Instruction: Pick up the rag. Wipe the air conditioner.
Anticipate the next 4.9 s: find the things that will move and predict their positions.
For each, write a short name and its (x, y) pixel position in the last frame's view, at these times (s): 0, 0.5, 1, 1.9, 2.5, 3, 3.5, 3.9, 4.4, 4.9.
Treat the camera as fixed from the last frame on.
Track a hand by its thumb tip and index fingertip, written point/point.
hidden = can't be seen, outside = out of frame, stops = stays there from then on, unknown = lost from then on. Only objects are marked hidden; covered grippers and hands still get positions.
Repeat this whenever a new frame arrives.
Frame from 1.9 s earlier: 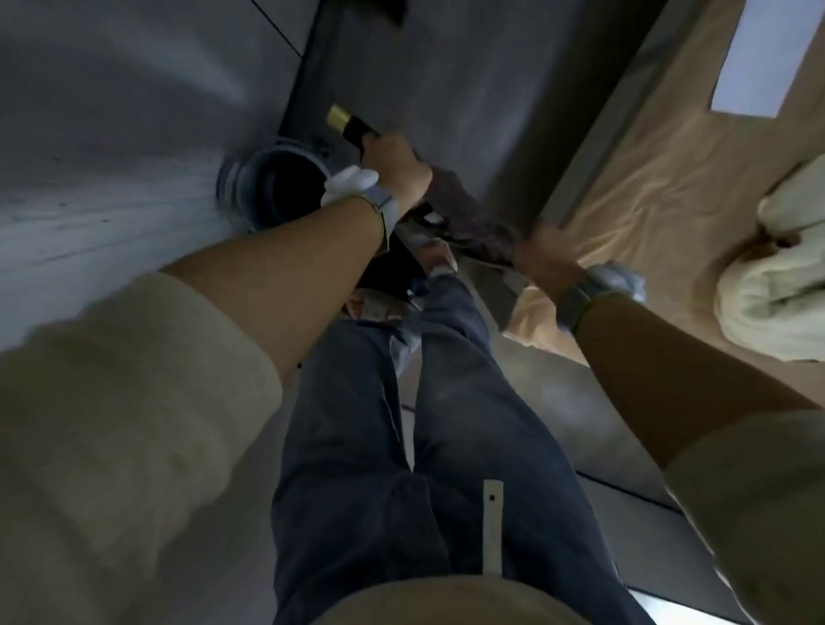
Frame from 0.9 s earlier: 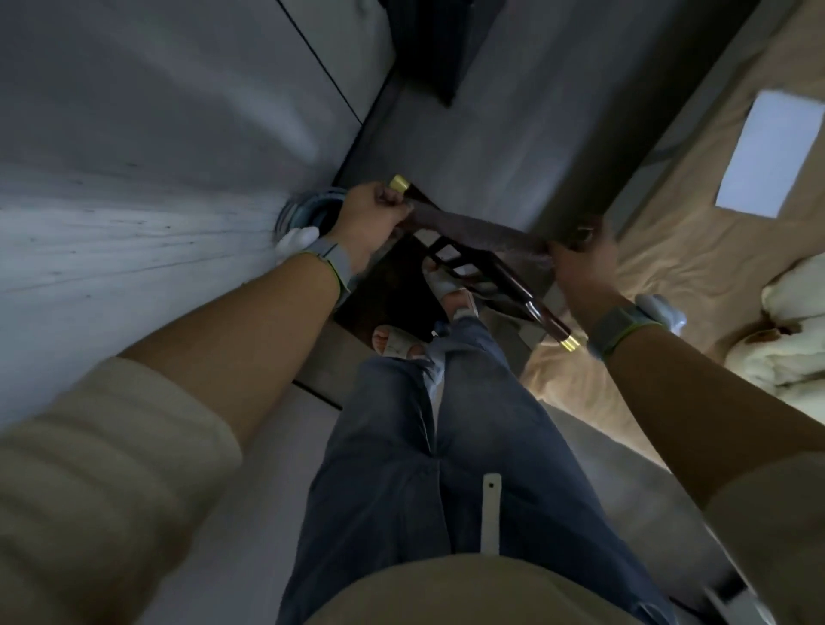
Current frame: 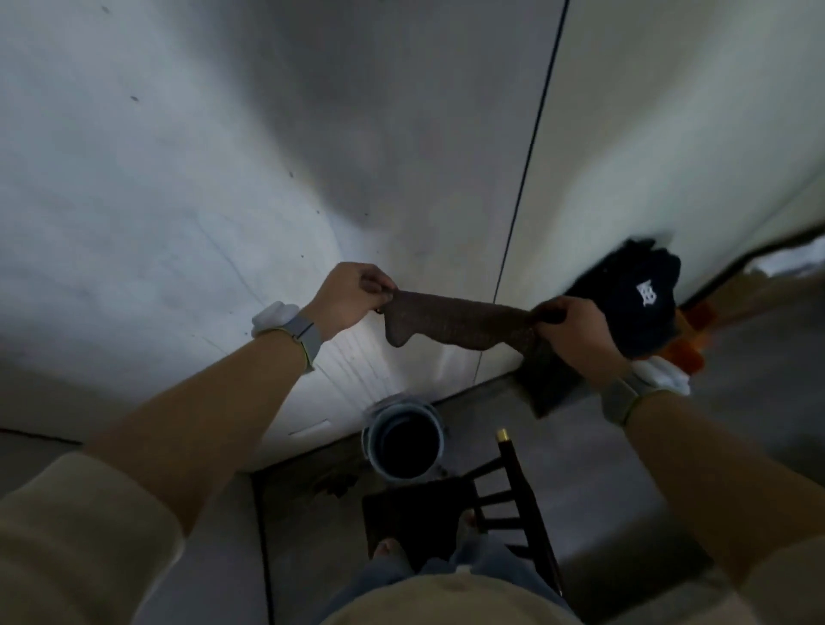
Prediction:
dark brown rag: (460, 321) (374, 192) outside outside hidden hidden hidden hidden hidden hidden
left hand: (382, 300)/(387, 293) (265, 174)/(272, 165) outside unknown
right hand: (540, 330)/(532, 319) (473, 169)/(470, 165) outside outside unknown

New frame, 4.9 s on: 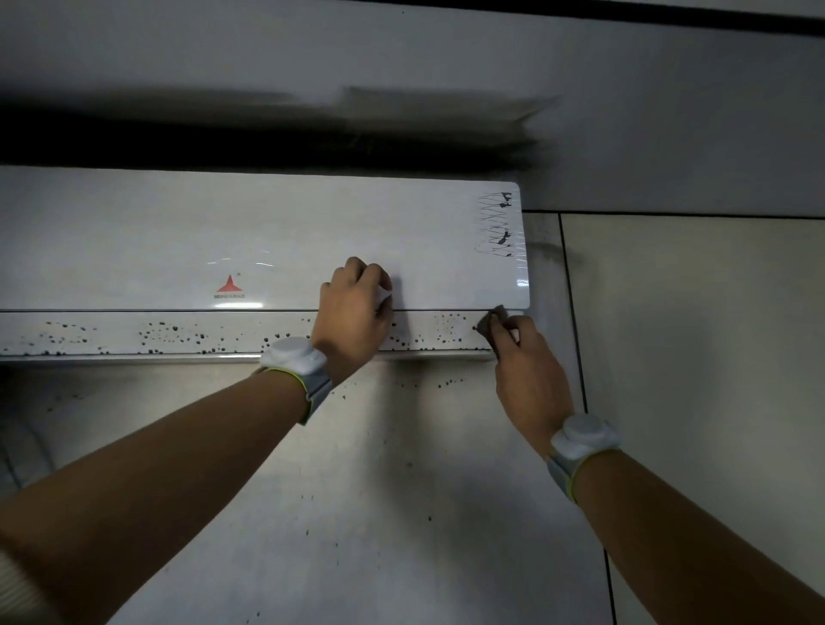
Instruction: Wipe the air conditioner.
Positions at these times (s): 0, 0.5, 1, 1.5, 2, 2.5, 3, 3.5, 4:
dark brown rag: (491, 326) (490, 327) (491, 337) (480, 351) (456, 352) (424, 350) (411, 342) (428, 337) (471, 337)
left hand: (380, 301)/(382, 290) (416, 299)/(392, 284) stops
right hand: (511, 359)/(497, 315) (515, 373)/(497, 319) (522, 388)/(497, 330) (482, 398)/(486, 343) (456, 393)/(463, 340) (428, 389)/(432, 339) (434, 380)/(417, 334) (459, 365)/(437, 332) (502, 366)/(484, 333)

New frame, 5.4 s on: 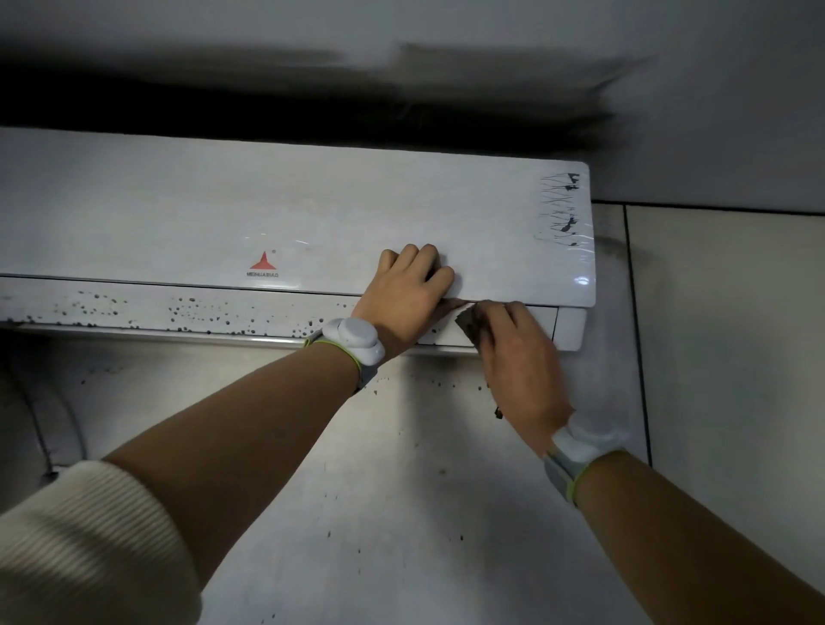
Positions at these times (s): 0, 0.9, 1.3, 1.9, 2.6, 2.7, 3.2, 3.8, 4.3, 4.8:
dark brown rag: (472, 325) (444, 325) (438, 347) (430, 351) (430, 360) (424, 350) (407, 347) (394, 350) (406, 344) (401, 315)
left hand: (459, 294)/(428, 285) (381, 288)/(364, 280) (379, 287)/(364, 281) (382, 286)/(364, 279) (378, 286)/(363, 280) (378, 287)/(365, 279) (375, 285)/(364, 281) (349, 324)/(346, 308) (410, 343)/(398, 318) (412, 339)/(401, 317)
right hand: (488, 332)/(483, 314) (467, 329)/(454, 317) (455, 345)/(441, 330) (442, 331)/(436, 322) (438, 330)/(439, 328) (436, 319)/(435, 316) (420, 320)/(420, 317) (408, 316)/(407, 316) (414, 323)/(399, 312) (424, 294)/(426, 244)

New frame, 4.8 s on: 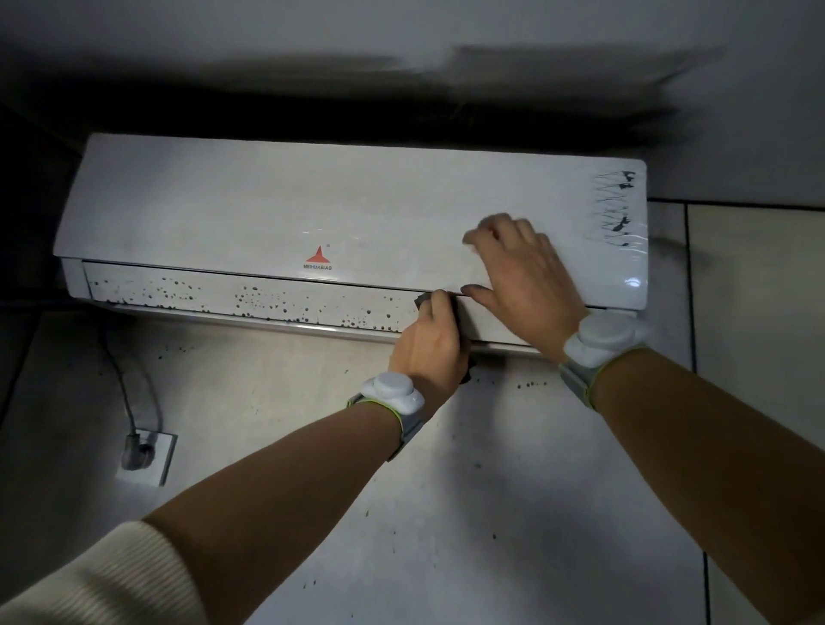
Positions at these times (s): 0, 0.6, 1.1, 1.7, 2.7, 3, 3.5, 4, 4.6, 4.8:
dark brown rag: (445, 309) (438, 306) (437, 307) (411, 305) (405, 298) (411, 296) (398, 316) (452, 292) (393, 314) (392, 316)
left hand: (455, 333)/(445, 312) (423, 337)/(438, 303) (441, 341)/(448, 313) (408, 351)/(425, 310) (408, 340)/(423, 296) (431, 321)/(446, 281) (449, 320)/(464, 286) (440, 293)/(450, 281) (386, 318)/(390, 307) (380, 319)/(387, 309)
right hand: (469, 290)/(472, 241) (463, 301)/(474, 215) (462, 300)/(474, 217) (464, 299)/(476, 216) (463, 298)/(474, 215) (464, 296)/(474, 216) (470, 295)/(474, 216) (463, 297)/(473, 218) (463, 297)/(473, 212) (448, 303)/(453, 214)

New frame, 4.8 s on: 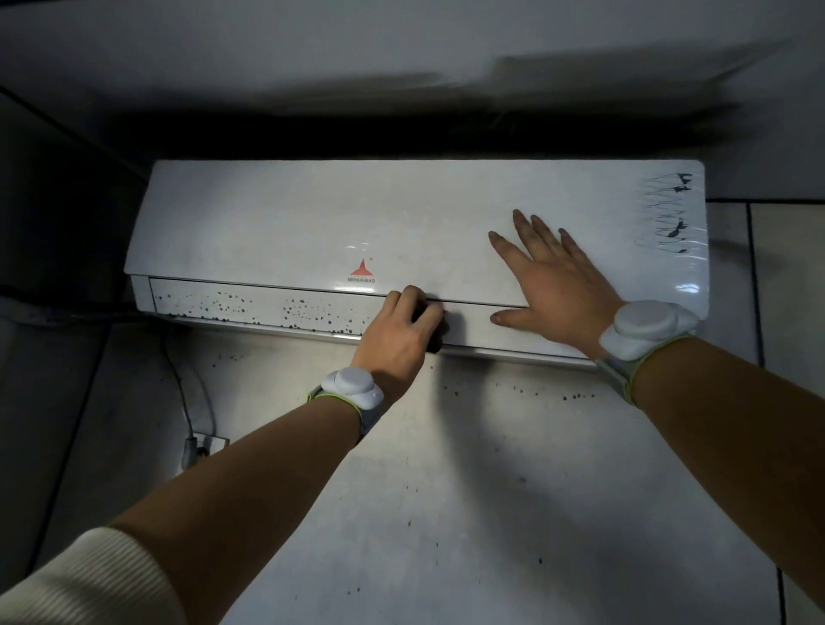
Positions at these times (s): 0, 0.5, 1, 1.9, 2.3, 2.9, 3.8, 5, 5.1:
dark brown rag: (434, 327) (414, 328) (403, 326) (384, 331) (368, 332) (340, 324) (331, 325) (329, 305) (324, 305)
left hand: (423, 330)/(429, 321) (401, 330)/(407, 331) (391, 319)/(398, 326) (374, 340)/(389, 322) (356, 339)/(367, 320) (321, 331)/(332, 309) (314, 332)/(328, 311) (305, 310)/(316, 306) (303, 308)/(312, 307)
right hand: (491, 314)/(496, 225) (417, 303)/(406, 214) (410, 303)/(402, 217) (410, 305)/(399, 214) (411, 305)/(398, 215) (410, 305)/(400, 216) (411, 305)/(402, 216) (345, 300)/(342, 214) (337, 299)/(327, 215)

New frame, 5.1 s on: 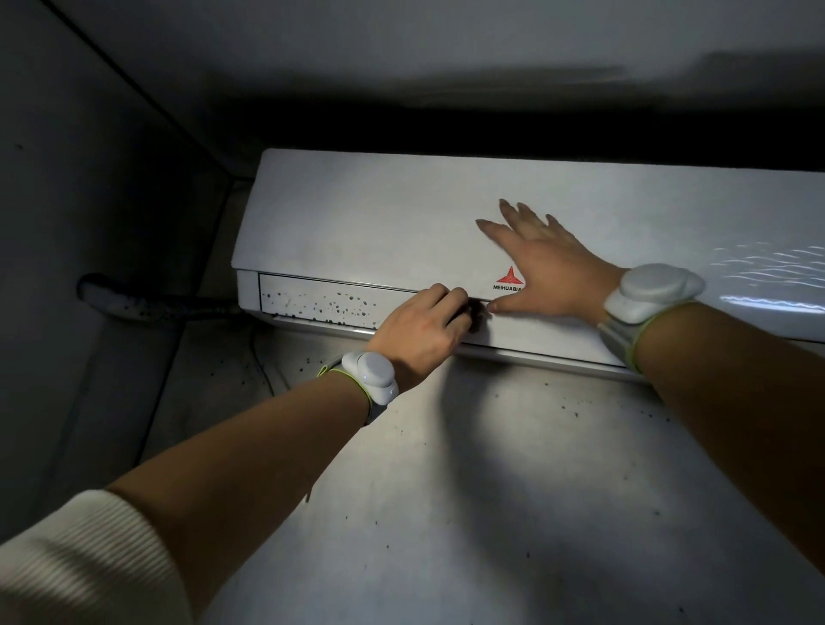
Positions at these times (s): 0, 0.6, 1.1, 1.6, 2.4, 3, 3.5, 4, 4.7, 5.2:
dark brown rag: (473, 313) (436, 318) (399, 319) (410, 320) (394, 328) (379, 325) (370, 327) (348, 326) (306, 319) (287, 314)
left hand: (453, 316)/(454, 314) (418, 319)/(420, 318) (376, 324)/(385, 324) (390, 333)/(413, 314) (372, 341)/(390, 334) (360, 337)/(376, 331) (349, 339)/(363, 328) (340, 329)/(335, 325) (296, 323)/(290, 318) (273, 317)/(269, 314)
right hand: (488, 307)/(482, 216) (472, 305)/(456, 219) (472, 305)/(456, 219) (472, 305)/(455, 220) (471, 303)/(453, 219) (397, 306)/(389, 225) (388, 291)/(379, 220) stops

